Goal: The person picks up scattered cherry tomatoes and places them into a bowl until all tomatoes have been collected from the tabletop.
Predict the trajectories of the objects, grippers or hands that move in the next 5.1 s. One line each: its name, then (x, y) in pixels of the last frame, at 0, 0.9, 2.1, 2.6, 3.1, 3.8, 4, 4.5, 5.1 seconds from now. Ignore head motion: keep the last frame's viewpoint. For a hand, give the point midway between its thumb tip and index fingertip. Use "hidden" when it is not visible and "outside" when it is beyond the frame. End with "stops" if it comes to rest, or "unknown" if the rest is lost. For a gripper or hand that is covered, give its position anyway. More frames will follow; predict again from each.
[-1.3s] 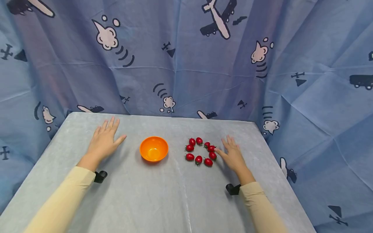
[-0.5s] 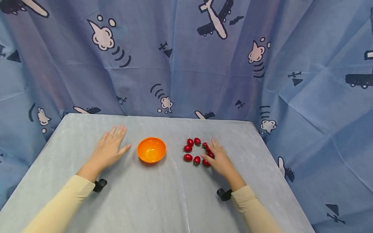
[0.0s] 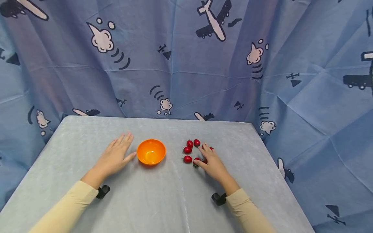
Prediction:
red cherry tomato: (187, 159) (187, 159) (187, 159) (186, 159) (185, 159) (176, 148) (172, 146) (163, 143) (153, 146)
left hand: (141, 145) (147, 151) stops
right hand: (203, 154) (195, 157) (194, 157) (192, 158) (191, 157) (182, 147) (178, 145) (168, 143) (159, 145)

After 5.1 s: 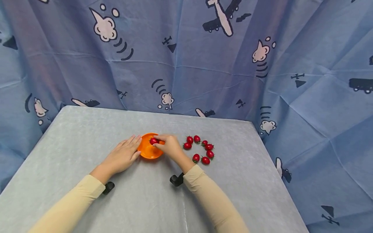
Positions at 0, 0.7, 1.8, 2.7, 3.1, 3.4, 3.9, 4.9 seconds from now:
red cherry tomato: (154, 141) (149, 147) (149, 151) stops
right hand: (160, 140) (155, 146) (158, 147) (186, 145) (196, 146) (201, 149) (207, 152) (209, 158)

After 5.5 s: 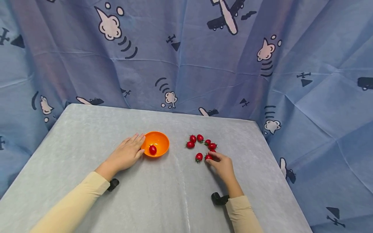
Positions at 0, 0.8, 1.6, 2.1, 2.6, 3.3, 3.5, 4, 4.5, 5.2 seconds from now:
red cherry tomato: (208, 157) (190, 142) (171, 139) (162, 138) (157, 139) (154, 141) (154, 142) (154, 143) stops
right hand: (213, 155) (195, 141) (176, 138) (166, 138) (161, 139) (158, 140) (158, 141) (158, 142) (161, 139) (191, 141)

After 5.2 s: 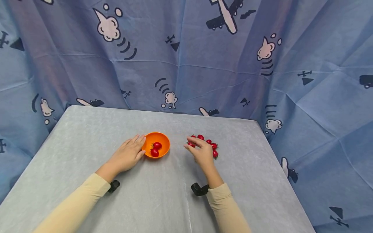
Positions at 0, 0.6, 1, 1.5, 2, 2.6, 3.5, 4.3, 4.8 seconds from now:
red cherry tomato: (199, 157) (199, 157) (199, 157) (199, 157) (199, 156) (199, 156) (185, 144) (163, 137) (159, 138)
right hand: (192, 141) (208, 147) (208, 151) (206, 153) (204, 155) (204, 155) (190, 143) (168, 136) (163, 137)

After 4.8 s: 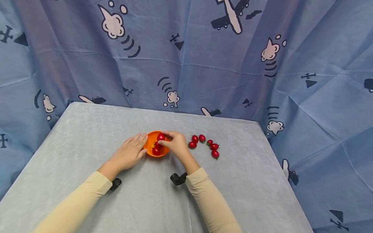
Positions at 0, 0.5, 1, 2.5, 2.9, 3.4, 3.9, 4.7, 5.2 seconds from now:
red cherry tomato: (161, 137) (157, 140) (154, 140) (152, 144) stops
right hand: (166, 137) (162, 139) (159, 139) (160, 140) (173, 140) (191, 140) (196, 140) (196, 143) (196, 144)

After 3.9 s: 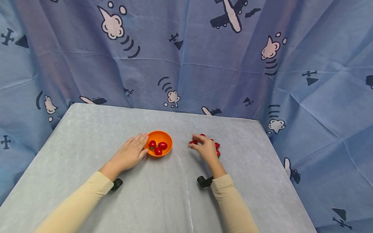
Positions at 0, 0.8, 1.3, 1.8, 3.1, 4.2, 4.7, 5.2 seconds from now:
red cherry tomato: (193, 144) (193, 144) (192, 146) (187, 140) (162, 135) (159, 138) stops
right hand: (197, 140) (197, 142) (197, 144) (191, 139) (166, 133) (162, 136) (167, 135) (189, 138)

